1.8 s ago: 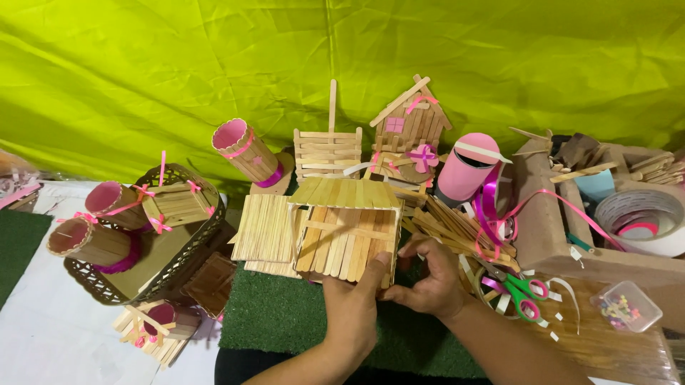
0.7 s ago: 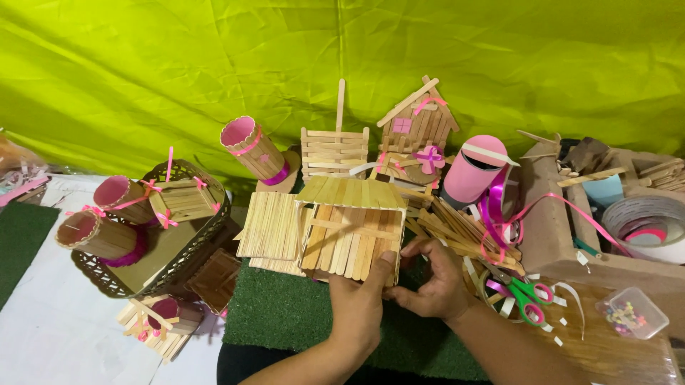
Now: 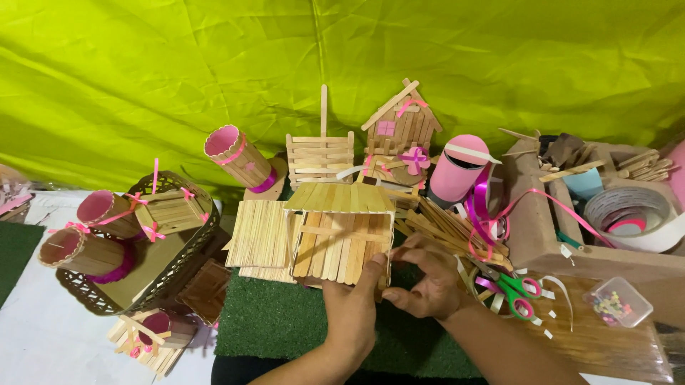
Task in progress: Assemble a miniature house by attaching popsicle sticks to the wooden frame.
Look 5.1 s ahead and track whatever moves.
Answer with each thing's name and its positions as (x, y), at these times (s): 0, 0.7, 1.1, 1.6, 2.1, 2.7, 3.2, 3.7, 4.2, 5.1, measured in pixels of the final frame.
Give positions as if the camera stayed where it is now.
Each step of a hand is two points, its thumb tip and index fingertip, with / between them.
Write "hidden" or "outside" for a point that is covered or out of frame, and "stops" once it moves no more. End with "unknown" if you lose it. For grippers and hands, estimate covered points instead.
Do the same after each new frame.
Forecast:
left hand: (380, 258)/(380, 259) (380, 261)/(358, 239) (381, 258)/(366, 239) (383, 264)/(372, 247) (381, 263)/(367, 243) (380, 263)/(367, 240) (376, 261)/(368, 242) (381, 261)/(369, 240) (376, 262)/(386, 251) (427, 295)/(408, 242)
right hand: (386, 292)/(392, 258) (407, 250)/(400, 222) (406, 247)/(401, 221) (416, 236)/(402, 222) (409, 237)/(403, 220) (407, 239)/(402, 224) (400, 252)/(400, 222) (400, 254)/(401, 222) (415, 239)/(411, 226) (402, 242)/(405, 231)

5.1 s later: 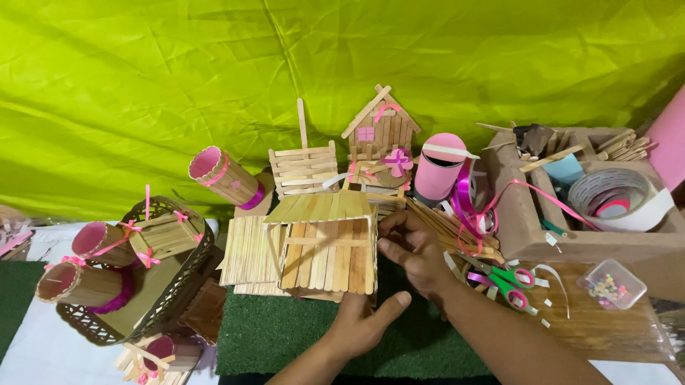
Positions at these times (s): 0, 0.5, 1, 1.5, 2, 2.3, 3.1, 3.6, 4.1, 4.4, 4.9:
left hand: (406, 294)/(386, 243) (395, 281)/(384, 249) (388, 287)/(389, 291) (391, 275)/(376, 243) (393, 277)/(375, 244) (392, 277)/(375, 245) (381, 282)/(373, 298) (388, 272)/(367, 238) (386, 273)/(364, 244) (387, 274)/(361, 245) (385, 275)/(363, 251)
right hand: (381, 244)/(383, 232) (379, 244)/(382, 234) (395, 247)/(381, 237) (380, 240)/(377, 231) (377, 239)/(378, 231) (377, 238)/(378, 232) (375, 241)/(376, 232) (375, 238)/(377, 234) (378, 241)/(376, 232) (380, 243)/(375, 236) (377, 250)/(377, 241)

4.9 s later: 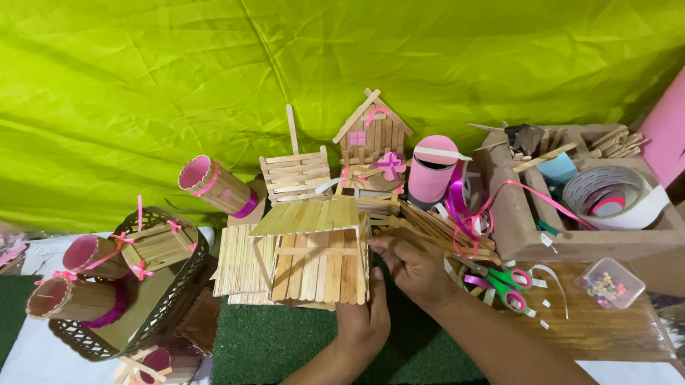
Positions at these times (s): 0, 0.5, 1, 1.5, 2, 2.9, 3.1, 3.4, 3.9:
left hand: (380, 276)/(358, 253) (375, 276)/(365, 256) (375, 274)/(374, 269) (374, 274)/(371, 266) (372, 277)/(374, 272) (376, 276)/(371, 284) (371, 273)/(367, 284) (378, 277)/(365, 264) (376, 276)/(364, 256)

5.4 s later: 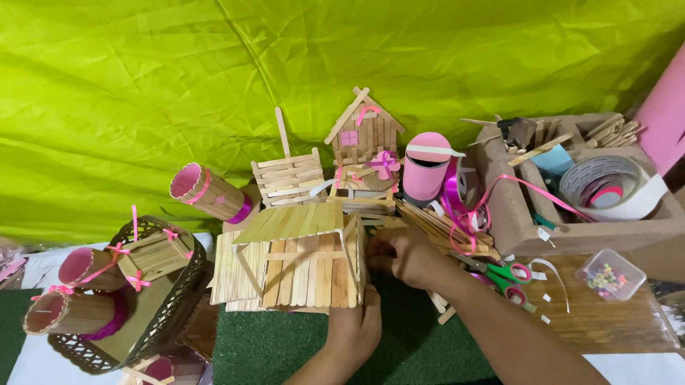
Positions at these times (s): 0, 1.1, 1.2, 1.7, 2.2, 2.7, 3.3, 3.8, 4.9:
left hand: (371, 286)/(370, 278) (376, 306)/(366, 305) (379, 315)/(363, 314) (371, 315)/(362, 311) (376, 309)/(353, 328) (374, 303)/(353, 318) (372, 295)/(355, 315) (372, 287)/(355, 283) (360, 287)/(345, 291)
right hand: (372, 267)/(368, 260) (379, 281)/(369, 261) (378, 280)/(373, 265) (376, 276)/(369, 271) (376, 274)/(373, 274) (370, 274)/(378, 273) (377, 276)/(376, 274) (373, 243)/(355, 236) (364, 264)/(352, 237)

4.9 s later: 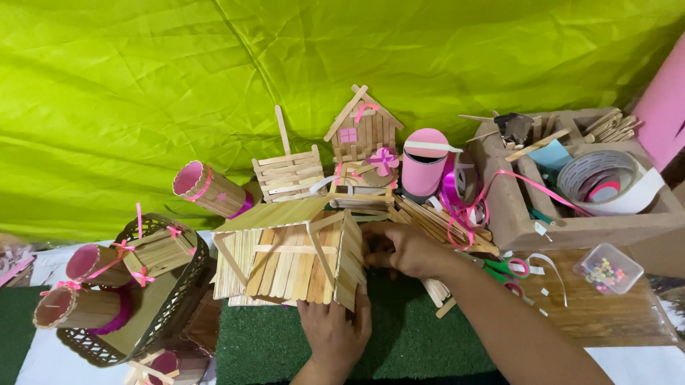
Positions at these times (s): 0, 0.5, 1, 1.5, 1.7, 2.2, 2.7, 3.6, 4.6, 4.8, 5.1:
left hand: (362, 287)/(347, 290) (359, 287)/(350, 280) (357, 290)/(349, 278) (356, 286)/(351, 299) (356, 287)/(350, 301) (353, 286)/(349, 310) (354, 288)/(350, 305) (354, 288)/(351, 301) (354, 288)/(351, 292) stops
right hand: (365, 263)/(353, 236) (366, 271)/(358, 252) (367, 271)/(360, 247) (369, 268)/(357, 241) (368, 270)/(358, 238) (362, 285)/(352, 236) (364, 282)/(356, 246) (366, 260)/(359, 243) (364, 270)/(357, 252) stops

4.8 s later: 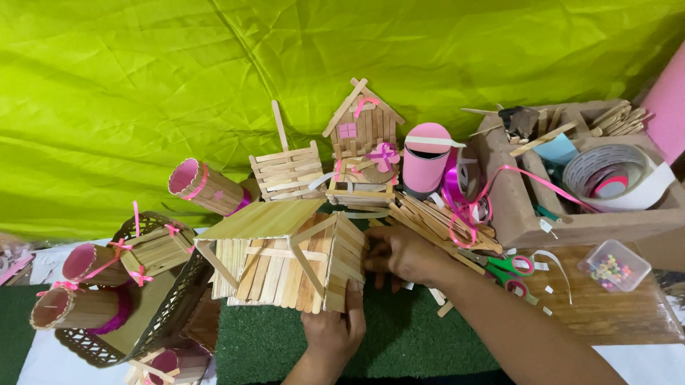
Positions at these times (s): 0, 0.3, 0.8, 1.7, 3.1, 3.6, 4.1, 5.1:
popsicle stick house with awning: (291, 255) (293, 254) (293, 254) (302, 256) (322, 253) (314, 248) (309, 252) (307, 251)
left hand: (354, 285)/(350, 286) (357, 286)/(352, 286) (356, 288)/(352, 291) (290, 325)/(260, 323) (294, 299)/(287, 318) (291, 292)/(290, 312) (289, 291)/(292, 310) (309, 352)/(284, 353)
right hand: (363, 266)/(357, 247) (366, 267)/(358, 244) (364, 269)/(357, 236) (387, 249)/(374, 238) (380, 268)/(369, 260) (379, 266)/(369, 261) (374, 271)/(363, 264) (373, 279)/(366, 267)

